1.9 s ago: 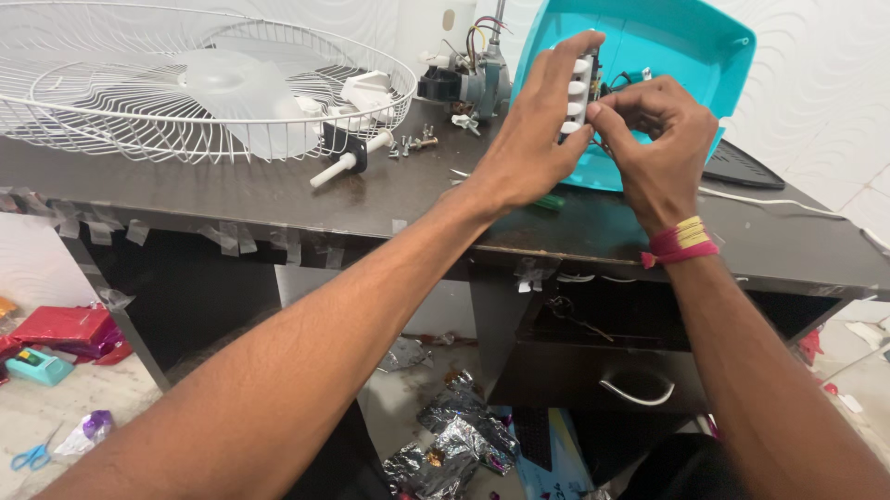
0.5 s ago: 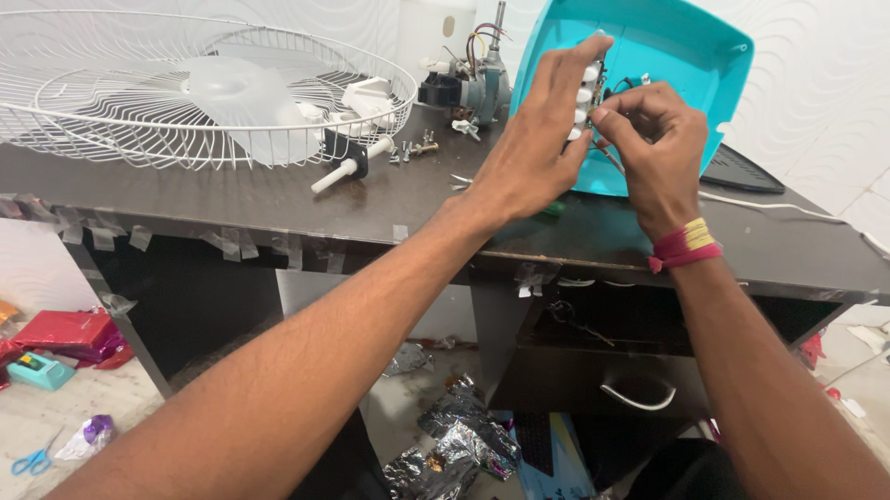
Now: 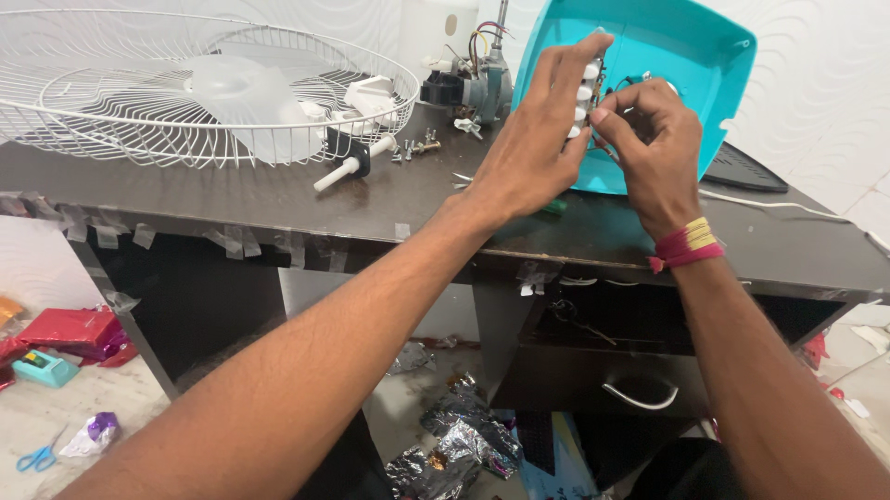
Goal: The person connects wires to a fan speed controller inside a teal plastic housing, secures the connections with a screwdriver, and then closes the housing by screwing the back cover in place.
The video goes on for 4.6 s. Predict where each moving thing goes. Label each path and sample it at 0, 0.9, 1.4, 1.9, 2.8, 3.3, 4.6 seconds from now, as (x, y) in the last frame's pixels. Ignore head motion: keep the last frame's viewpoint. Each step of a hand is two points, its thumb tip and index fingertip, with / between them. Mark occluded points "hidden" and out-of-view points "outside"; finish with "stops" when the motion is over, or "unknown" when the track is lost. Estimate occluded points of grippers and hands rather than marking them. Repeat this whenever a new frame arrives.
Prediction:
fan speed switch with four white buttons: (588, 86) (571, 92) (569, 90) (565, 94) (568, 76) stops
white cylindrical capacitor: (667, 87) (649, 106) (669, 97) stops
left hand: (584, 132)/(604, 32) (596, 137)/(572, 38) (589, 139)/(570, 35) (588, 138)/(564, 37) (599, 122)/(567, 30) (608, 111)/(551, 41) (608, 127)/(555, 42)
right hand: (597, 113)/(602, 119) (695, 61)/(661, 84) outside/(737, 6) (717, 7)/(705, 7) (592, 94)/(589, 82) (616, 86)/(614, 83) (593, 120)/(594, 113)

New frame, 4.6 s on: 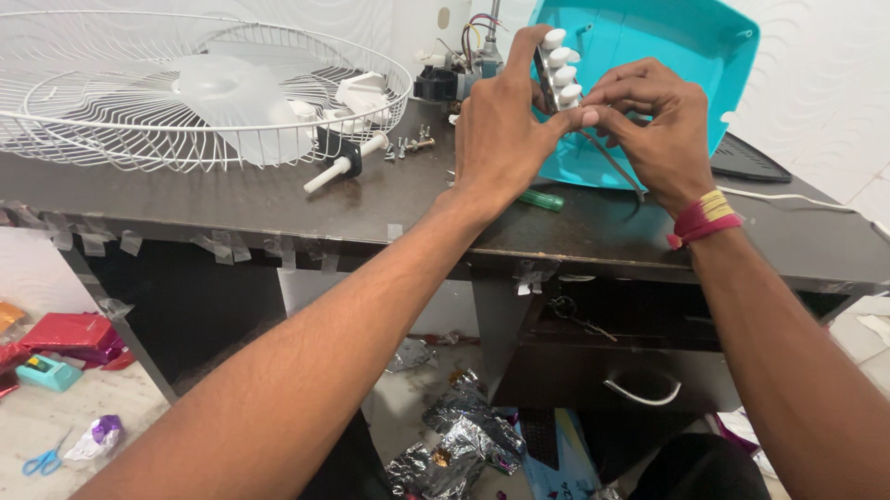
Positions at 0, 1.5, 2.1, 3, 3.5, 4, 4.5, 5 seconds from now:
left hand: (599, 116)/(543, 29) (601, 108)/(549, 39) (583, 116)/(555, 46) (590, 114)/(555, 42) (592, 113)/(546, 43) stops
right hand: (584, 110)/(585, 103) (591, 105)/(592, 101) (595, 107)/(591, 103) (586, 115)/(592, 109) (593, 111)/(601, 112) (623, 95)/(617, 101) (602, 110)/(619, 78) (628, 90)/(637, 86)

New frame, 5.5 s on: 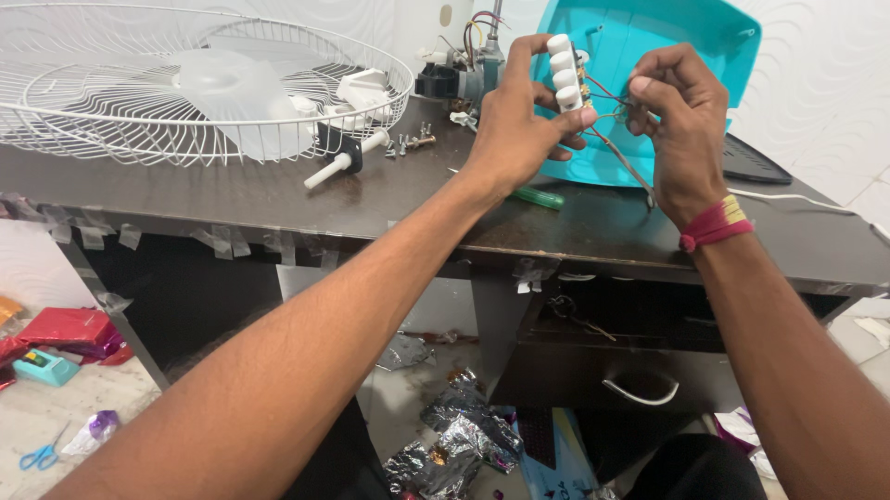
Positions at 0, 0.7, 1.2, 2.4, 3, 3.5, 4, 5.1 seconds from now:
left hand: (593, 113)/(555, 44) (596, 103)/(549, 40) (594, 97)/(545, 50) (595, 103)/(548, 49) (577, 100)/(555, 45) (577, 99)/(558, 42) (582, 110)/(556, 39) (584, 120)/(556, 70)
right hand: (640, 82)/(642, 82) (611, 95)/(622, 83) (606, 105)/(620, 92) (599, 107)/(611, 99) (596, 109)/(604, 100) (596, 111)/(603, 101) (596, 113)/(603, 105) (591, 121)/(596, 109)

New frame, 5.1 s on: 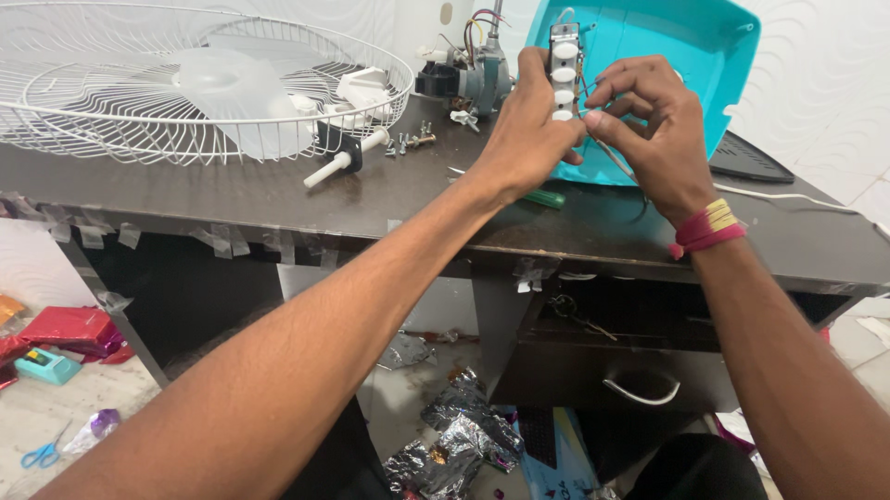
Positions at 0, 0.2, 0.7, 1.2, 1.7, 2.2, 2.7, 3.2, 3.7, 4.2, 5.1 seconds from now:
fan speed switch with four white buttons: (565, 75) (566, 74) (570, 72) (571, 73) (566, 73) (584, 78) (592, 89) (597, 82) (584, 80) (574, 106) (576, 100)
left hand: (583, 119)/(555, 69) (582, 118)/(557, 69) (591, 118)/(560, 73) (593, 120)/(560, 75) (598, 104)/(561, 74) (544, 129)/(583, 7) (581, 133)/(618, 14) (616, 117)/(588, 39) (609, 81)/(574, 37) (585, 62)/(572, 70) (577, 69)/(561, 69)
right hand: (590, 119)/(596, 107) (589, 117)/(591, 107) (590, 114)/(591, 103) (588, 117)/(593, 111) (594, 109)/(596, 108) (603, 95)/(604, 100) (622, 99)/(611, 105) (660, 79)/(636, 89) (648, 95)/(649, 78) (583, 121)/(637, 56) (551, 161)/(591, 43)

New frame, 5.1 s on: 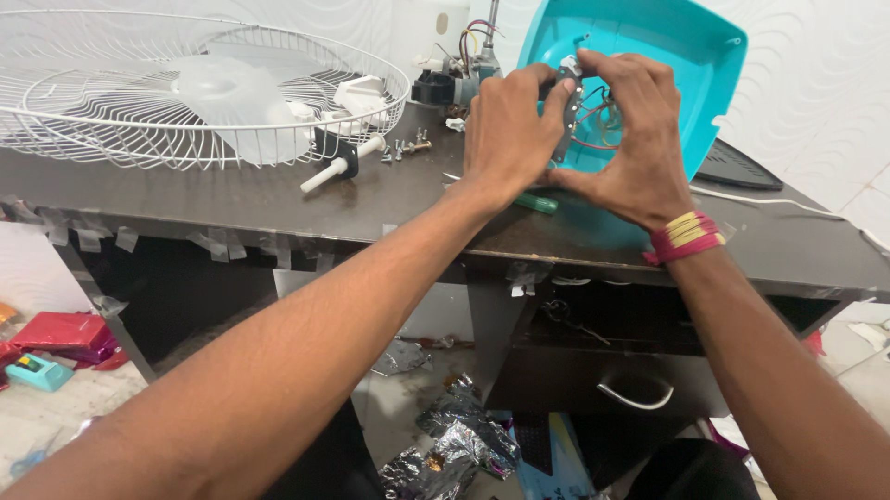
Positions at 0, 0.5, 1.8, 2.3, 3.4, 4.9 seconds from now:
fan speed switch with four white buttons: (569, 111) (574, 92) (568, 94) (578, 85) stops
left hand: (570, 81)/(554, 81) (567, 88)/(505, 34) (580, 111)/(569, 75) (587, 97)/(567, 72) (588, 97)/(560, 73) (590, 104)/(559, 74)
right hand: (544, 170)/(583, 57) (539, 160)/(599, 56) (544, 168)/(586, 41) (542, 154)/(600, 38) (634, 93)/(631, 78) (612, 85)/(609, 78)

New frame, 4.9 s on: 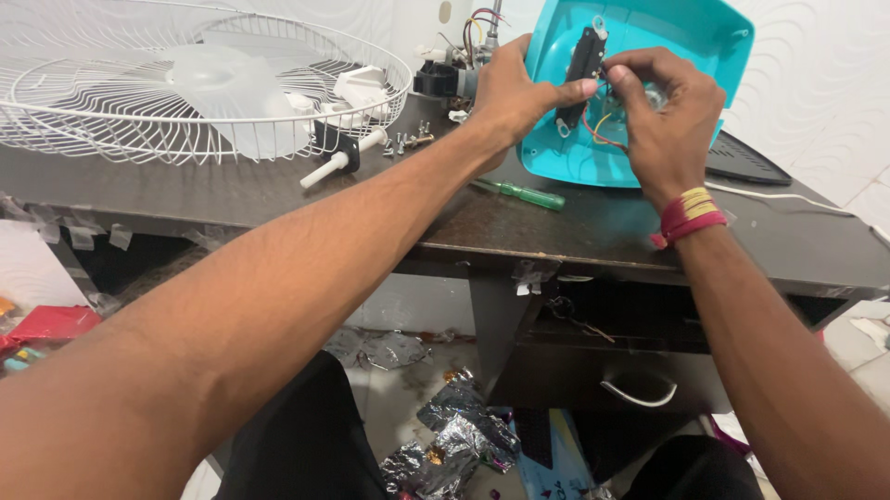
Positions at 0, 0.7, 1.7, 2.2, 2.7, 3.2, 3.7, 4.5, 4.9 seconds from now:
fan speed switch with four white buttons: (581, 75) (576, 77) (577, 73) (581, 73) (592, 49) (585, 69) (587, 75) (583, 77) (581, 80)
small metal screw: hidden hidden hidden hidden hidden (384, 143) (386, 153) (622, 16) (596, 28)
left hand: (593, 92)/(562, 62) (587, 94)/(552, 63) (593, 93)/(548, 61) (573, 101)/(551, 58) (570, 95)/(565, 59) (559, 130)/(555, 102) (559, 139)/(550, 105) (579, 107)/(542, 54) (580, 109)/(543, 47)
right hand: (615, 72)/(613, 65) (647, 153)/(653, 146) (606, 24)/(603, 17) (616, 19)/(622, 11) (431, 76)/(421, 59) (399, 135)/(386, 122) (402, 143)/(400, 143) (624, 17)/(631, 24) (604, 31)/(609, 37)

